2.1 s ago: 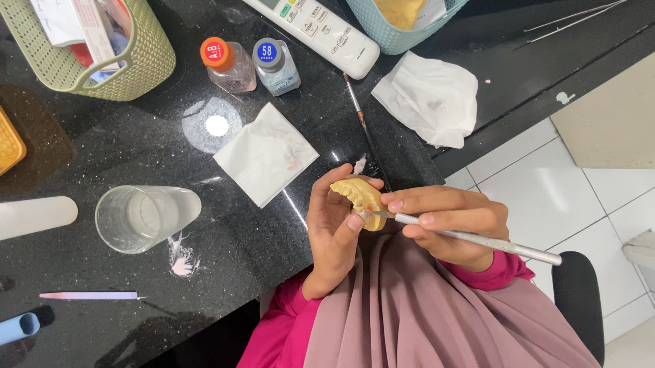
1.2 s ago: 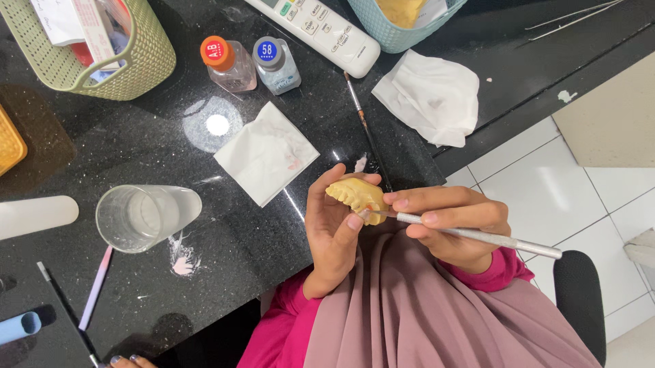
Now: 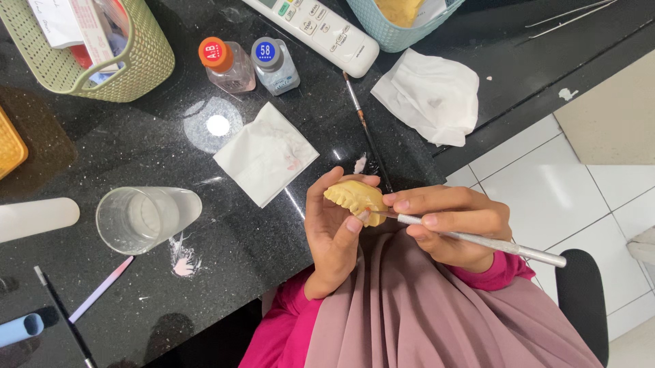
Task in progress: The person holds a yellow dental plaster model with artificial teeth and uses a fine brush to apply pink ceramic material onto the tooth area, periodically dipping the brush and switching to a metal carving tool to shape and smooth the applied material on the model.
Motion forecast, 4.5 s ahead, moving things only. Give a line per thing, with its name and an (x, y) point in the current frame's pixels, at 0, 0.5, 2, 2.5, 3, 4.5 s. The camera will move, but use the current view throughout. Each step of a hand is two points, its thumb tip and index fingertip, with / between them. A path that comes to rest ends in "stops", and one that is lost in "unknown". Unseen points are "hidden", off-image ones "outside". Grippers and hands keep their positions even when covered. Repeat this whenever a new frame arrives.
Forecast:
yellow dental plaster model: (357, 199) (364, 198) (365, 201) (349, 201) (315, 199) (332, 197)
silver metal carving tool: (468, 237) (469, 232) (467, 238) (477, 222) (438, 181) (455, 154)
left hand: (358, 216)/(340, 170) (356, 213)/(350, 162) (357, 217)/(351, 163) (344, 216)/(329, 166) (312, 215)/(287, 168) (328, 214)/(306, 166)
right hand: (417, 227)/(435, 215) (419, 224)/(438, 211) (412, 228)/(431, 217) (430, 214)/(450, 196) (391, 171)/(409, 169) (393, 169)/(407, 145)

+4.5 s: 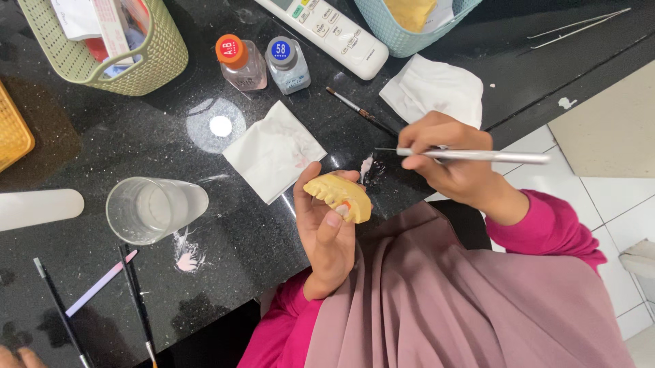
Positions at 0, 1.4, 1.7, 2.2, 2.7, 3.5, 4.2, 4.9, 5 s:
yellow dental plaster model: (341, 195) (353, 199) (352, 201) (351, 206) (347, 207) (342, 211) stops
silver metal carving tool: (463, 154) (467, 246) (468, 249) (476, 243) (468, 249) (466, 249) (458, 257) (452, 256) (454, 253)
left hand: (337, 212)/(316, 165) (361, 215)/(332, 183) (361, 216)/(332, 193) (359, 217)/(327, 206) (360, 215)/(325, 211) (360, 217)/(320, 221) (361, 218)/(319, 226) (360, 218)/(317, 223) (360, 217)/(316, 221)
right hand: (402, 168)/(416, 145) (407, 237)/(427, 219) (407, 235)/(427, 220) (420, 232)/(434, 218) (408, 234)/(427, 219) (415, 241)/(425, 220) (404, 238)/(420, 226) stops

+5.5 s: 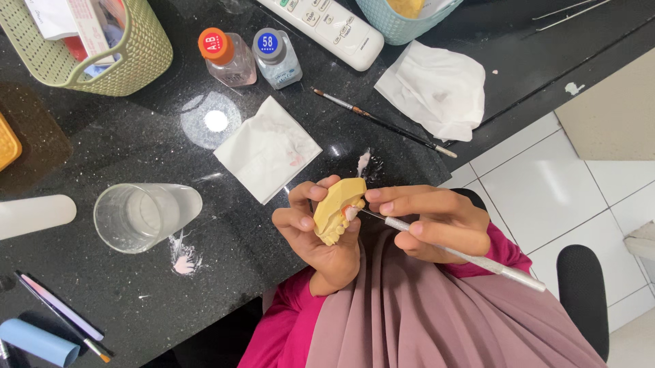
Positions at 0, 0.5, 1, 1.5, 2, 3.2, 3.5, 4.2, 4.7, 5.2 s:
silver metal carving tool: (453, 250) (452, 250) (451, 247) (457, 241) (453, 245) (454, 237) stops
left hand: (357, 217)/(313, 218) (355, 213)/(312, 214) (355, 213)/(312, 212) (353, 215)/(312, 205) (352, 213)/(311, 206) (346, 211)/(312, 185) (346, 213)/(312, 184) stops

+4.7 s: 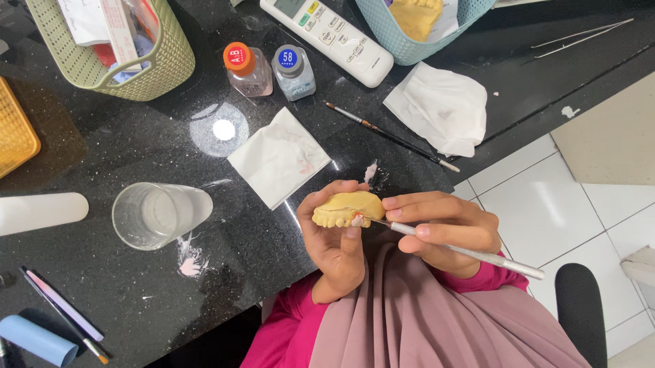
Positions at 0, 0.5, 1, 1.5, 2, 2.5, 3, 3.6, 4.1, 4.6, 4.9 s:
yellow dental plaster model: (348, 209) (347, 207) (349, 208) (349, 208) (318, 206) (324, 205) (325, 205) (335, 203) (354, 213) (353, 222) (353, 222)
silver metal carving tool: (457, 248) (457, 248) (458, 247) (459, 246) (478, 207) (460, 185) (430, 171) (520, 193) (464, 261) (454, 266) (454, 264)
left hand: (357, 220)/(325, 191) (357, 217)/(325, 189) (359, 219)/(328, 188) (357, 220)/(326, 186) (324, 221)/(285, 187) (327, 223)/(290, 187) (327, 221)/(292, 186) (339, 219)/(308, 179) (364, 223)/(329, 207) (368, 230)/(329, 227) (367, 230)/(328, 227)
right hand: (403, 246)/(423, 227) (401, 246)/(421, 226) (403, 246)/(424, 227) (403, 245)/(423, 225) (433, 203)/(447, 183) (421, 180)/(423, 167) (394, 177)/(397, 161) (448, 192)/(440, 170) (412, 255)/(433, 236) (397, 250)/(426, 236) (395, 248)/(423, 235)

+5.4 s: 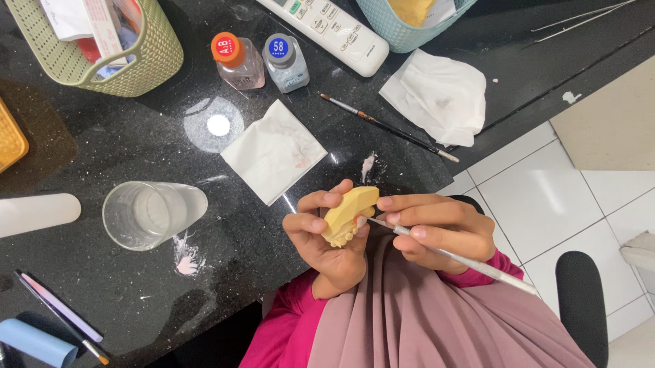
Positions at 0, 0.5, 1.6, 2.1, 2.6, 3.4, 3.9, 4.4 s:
yellow dental plaster model: (349, 215) (346, 218) (340, 222) (339, 222) stops
silver metal carving tool: (451, 255) (447, 258) (441, 265) (435, 263) (429, 260) stops
left hand: (364, 222)/(323, 220) (362, 224)/(319, 224) (363, 226)/(321, 237) (366, 227)/(321, 239) (361, 226)/(319, 237) stops
right hand: (395, 243)/(418, 228) (391, 244)/(415, 231) (395, 248)/(411, 234) (387, 244)/(408, 235) (384, 245)/(403, 234) (378, 242)/(402, 236) (384, 240)/(407, 233) (385, 243)/(403, 231)

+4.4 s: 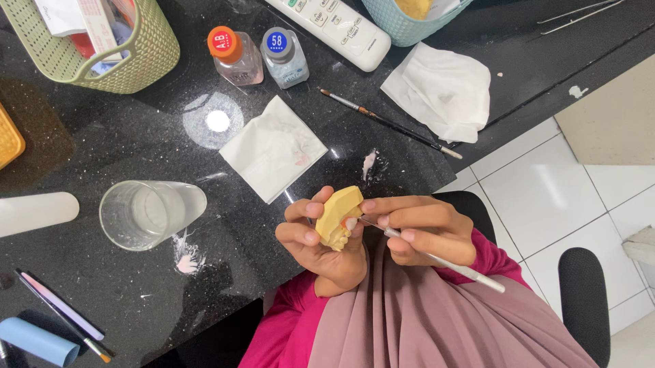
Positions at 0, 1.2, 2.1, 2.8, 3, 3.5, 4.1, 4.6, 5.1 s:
yellow dental plaster model: (338, 217) (343, 217) (375, 201) stops
silver metal carving tool: (433, 256) (457, 249) (473, 225) (470, 224) (475, 221) (472, 226) (475, 227) (474, 223) (471, 221)
left hand: (358, 223)/(317, 231) (353, 225)/(311, 209) (365, 218)/(361, 153) stops
right hand: (388, 241)/(407, 229) (417, 241)/(439, 221) (415, 222)/(441, 208) (418, 222)/(442, 204) (424, 220)/(446, 203) (417, 221)/(439, 208) (419, 216)/(445, 207) (421, 217)/(447, 203) (418, 220)/(441, 204)

